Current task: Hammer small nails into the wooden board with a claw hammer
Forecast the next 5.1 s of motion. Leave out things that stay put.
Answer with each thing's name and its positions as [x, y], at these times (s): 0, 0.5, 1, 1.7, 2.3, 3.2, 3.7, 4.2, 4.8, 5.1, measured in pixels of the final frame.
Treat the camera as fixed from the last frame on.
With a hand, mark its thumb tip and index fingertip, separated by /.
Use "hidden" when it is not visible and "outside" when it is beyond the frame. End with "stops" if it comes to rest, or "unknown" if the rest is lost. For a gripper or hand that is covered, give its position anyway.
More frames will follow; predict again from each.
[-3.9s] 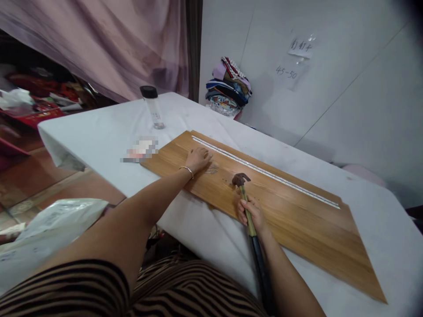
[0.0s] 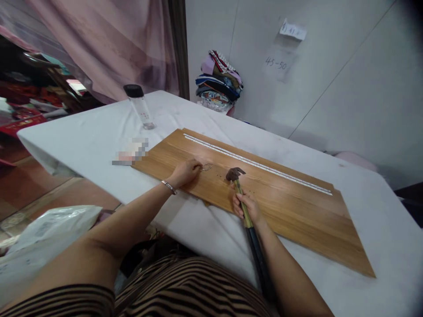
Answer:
bunch of small nails: [206, 166] [206, 166] [206, 166] [206, 166] [213, 166] hidden hidden [193, 157] stops

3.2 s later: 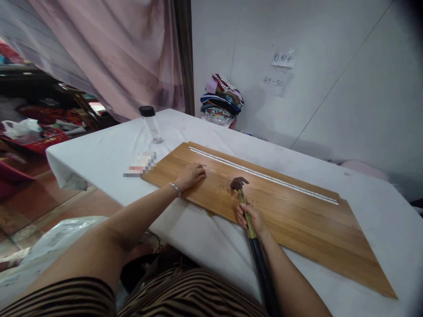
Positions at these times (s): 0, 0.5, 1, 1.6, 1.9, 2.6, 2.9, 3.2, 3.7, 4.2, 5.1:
left hand: [206, 175]/[206, 176] [202, 165]/[201, 167] [213, 177]/[211, 180] [214, 179]/[215, 179] [213, 180]/[215, 178] [214, 179]/[214, 179] [213, 179]/[215, 179] [214, 179]/[215, 180] [214, 180]/[214, 180] [209, 176]/[211, 177] [200, 167]/[197, 168]

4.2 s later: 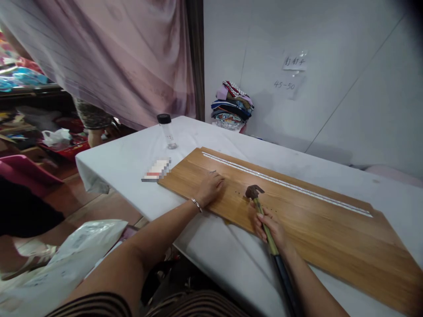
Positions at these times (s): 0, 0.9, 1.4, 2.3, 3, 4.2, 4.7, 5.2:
left hand: [224, 181]/[226, 182] [214, 172]/[211, 173] stops

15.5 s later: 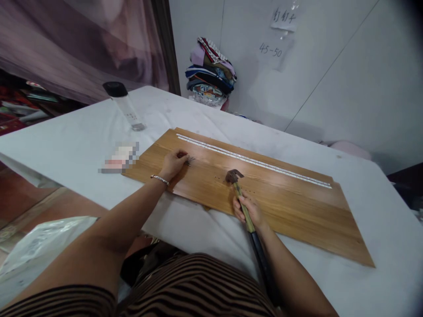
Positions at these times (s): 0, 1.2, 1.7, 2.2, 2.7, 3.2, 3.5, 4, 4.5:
single small nail: hidden hidden hidden hidden hidden hidden hidden [194, 156] [213, 172]
left hand: [188, 156]/[187, 155] [190, 157]/[188, 156] [190, 158]/[190, 157] [192, 156]/[189, 156] [190, 157]/[188, 157] [190, 157]/[189, 158] [190, 157]/[191, 156] [195, 159]/[195, 154] [213, 172]/[212, 174]

